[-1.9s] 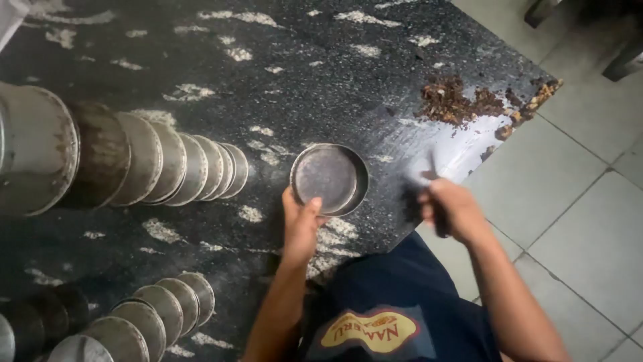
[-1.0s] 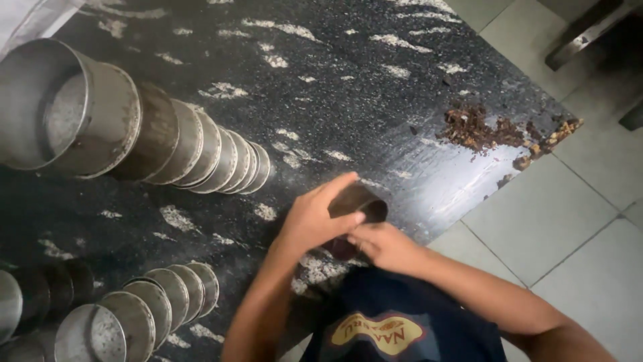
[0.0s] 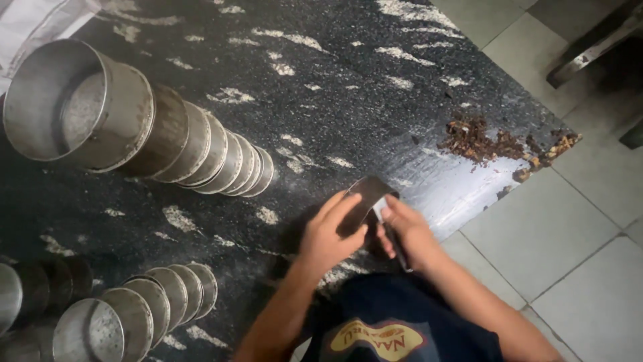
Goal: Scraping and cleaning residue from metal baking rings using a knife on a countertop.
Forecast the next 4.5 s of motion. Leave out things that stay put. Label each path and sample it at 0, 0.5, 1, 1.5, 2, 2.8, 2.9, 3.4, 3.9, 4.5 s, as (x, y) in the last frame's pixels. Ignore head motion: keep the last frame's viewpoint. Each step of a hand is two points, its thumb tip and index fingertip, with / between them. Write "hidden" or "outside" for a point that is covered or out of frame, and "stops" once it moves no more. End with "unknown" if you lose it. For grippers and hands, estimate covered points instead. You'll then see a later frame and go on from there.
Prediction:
dark round baking tin: (366, 203) (371, 201) (368, 212) (369, 214) (373, 205) (342, 180) (340, 182) (344, 183) (353, 185) (319, 165)
black-handled knife: (389, 229) (383, 213) (384, 215) (385, 217) (385, 219) (369, 221) (379, 242) (413, 207) (383, 190) (366, 229)
left hand: (366, 232)/(359, 195) (364, 225)/(355, 192) (367, 224)/(364, 192) (371, 228)/(368, 191) (374, 238)/(363, 190) (344, 180)/(332, 152) (337, 182)/(319, 155) (342, 207)/(326, 178) (345, 214)/(330, 171) (323, 194)/(303, 163)
right hand: (381, 218)/(370, 211) (380, 214)/(370, 203) (372, 236)/(363, 226) (371, 240)/(368, 238) (386, 220)/(375, 208) (392, 253)/(374, 220) (396, 261)/(383, 227) (402, 225)/(409, 202) (385, 209)/(384, 188) (392, 251)/(375, 216)

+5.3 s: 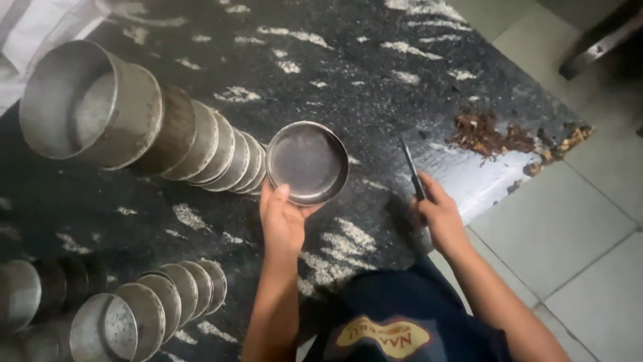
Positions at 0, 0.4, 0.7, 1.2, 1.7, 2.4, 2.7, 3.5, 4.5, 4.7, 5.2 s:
dark round baking tin: (307, 163) (327, 172) (350, 176) (335, 174) (349, 201) (129, 208) (48, 107) (107, 70) (42, 131) stops
black-handled knife: (415, 176) (382, 201) (362, 198) (374, 188) (435, 190) (432, 183) (423, 191) (424, 201) (329, 258) (302, 275) (310, 250)
left hand: (289, 189)/(281, 159) (310, 195)/(294, 164) (335, 203)/(315, 171) (329, 194)/(311, 158) (333, 220)/(324, 189) (97, 219)/(55, 182) outside (40, 79)/(23, 40) (277, 249)/(352, 331) (269, 240)/(332, 342) (302, 259)/outside
right hand: (414, 206)/(410, 178) (393, 216)/(382, 213) (368, 206)/(360, 195) (385, 210)/(386, 190) (432, 209)/(431, 212) (436, 201)/(432, 203) (428, 209)/(426, 210) (429, 219)/(431, 218) (331, 202)/(345, 194) (317, 273)/(337, 246) (330, 251)/(338, 234)

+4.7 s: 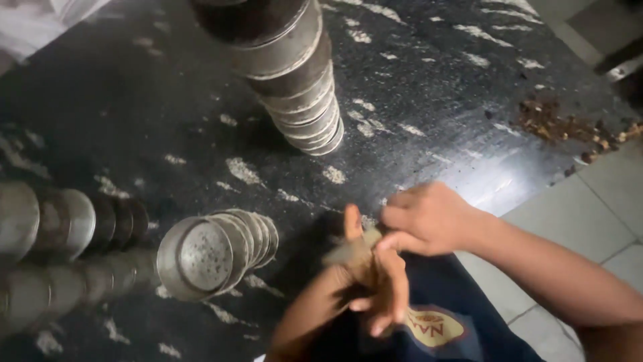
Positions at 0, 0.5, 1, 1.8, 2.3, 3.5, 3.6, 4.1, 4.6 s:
black-handled knife: (364, 244) (372, 223) (374, 251) hidden hidden hidden hidden (397, 230) (391, 221)
left hand: (340, 203)/(402, 310) (372, 227)/(410, 342) (376, 202)/(399, 275) (335, 207)/(392, 182) (325, 204)/(382, 178) (403, 264)/(379, 191) (387, 263)/(401, 210) (386, 216)/(381, 220) (387, 206)/(371, 191)
right hand: (384, 243)/(402, 222) (396, 225)/(400, 212) (395, 252)/(415, 235) (408, 191)/(418, 193) (408, 197)/(413, 199) (402, 215)/(418, 216) (427, 197)/(442, 202) (405, 253)/(416, 234) (408, 232)/(413, 242)

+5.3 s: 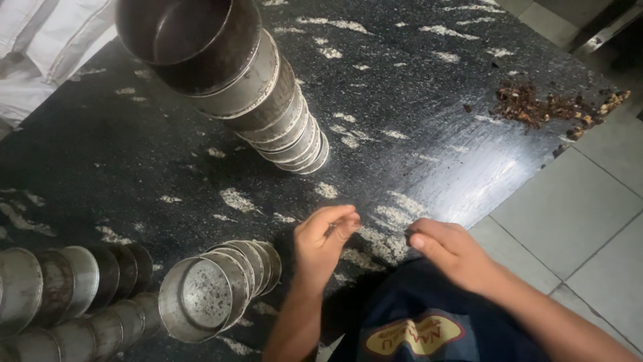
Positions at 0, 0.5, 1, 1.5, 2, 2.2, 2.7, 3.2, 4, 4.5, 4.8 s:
black-handled knife: (394, 230) (389, 247) (403, 229) (387, 224) (386, 224) (392, 252) (386, 277) (395, 287) (485, 210) (562, 137) (550, 149)
left hand: (355, 222)/(351, 208) (367, 235)/(363, 231) (366, 237)/(350, 231) (383, 263)/(367, 251) (394, 277)/(382, 261) (365, 245)/(364, 243) (370, 262)/(374, 275) (381, 278)/(385, 305) (349, 243)/(360, 266) (370, 222)/(382, 242) (382, 216)/(396, 236)
right hand: (414, 235)/(419, 245) (405, 258)/(406, 247) (420, 233)/(425, 251) (403, 233)/(405, 259) (400, 235)/(403, 257) (410, 258)/(401, 259) (399, 288)/(396, 264) (417, 298)/(412, 271) (494, 221)/(504, 219) (579, 142)/(580, 144) (564, 149)/(558, 170)

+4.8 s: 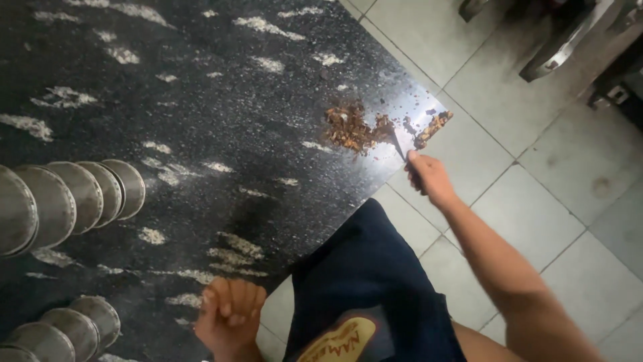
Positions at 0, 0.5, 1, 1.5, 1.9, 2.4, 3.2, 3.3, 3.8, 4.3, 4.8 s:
black-handled knife: (402, 153) (403, 177) (437, 164) (298, 250) (297, 158) (280, 153) (225, 293) (229, 255) (211, 268) (242, 134) (245, 280)
silver round baking tin: (30, 348) (30, 348) (30, 348) outside outside outside outside outside outside outside outside
left hand: (204, 291)/(223, 312) (168, 315)/(190, 333) outside outside outside outside outside outside outside outside outside
right hand: (412, 154)/(409, 173) (403, 177)/(402, 193) (433, 163)/(426, 170) (307, 259)/(283, 247) (303, 186)/(300, 162) (297, 174)/(291, 159) (239, 301)/(211, 300) (243, 262)/(225, 250) (228, 274)/(203, 265) (249, 155)/(250, 140) (257, 286)/(233, 275)

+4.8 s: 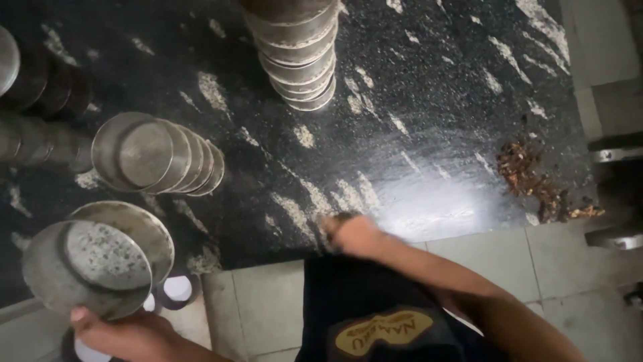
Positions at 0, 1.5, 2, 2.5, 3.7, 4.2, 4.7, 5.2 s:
black-handled knife: (334, 221) (491, 222) (511, 239) (495, 286) (403, 178) (378, 188) (372, 196) (404, 168)
silver round baking tin: (97, 261) hidden hidden (287, 141) (387, 170) (390, 158) (396, 155) (380, 160)
right hand: (338, 234)/(327, 210) (487, 249)/(497, 229) (513, 244)/(497, 251) (479, 286)/(482, 289) (404, 181)/(409, 186) (374, 191)/(379, 211) (387, 201)/(382, 198) (404, 179)/(411, 179)

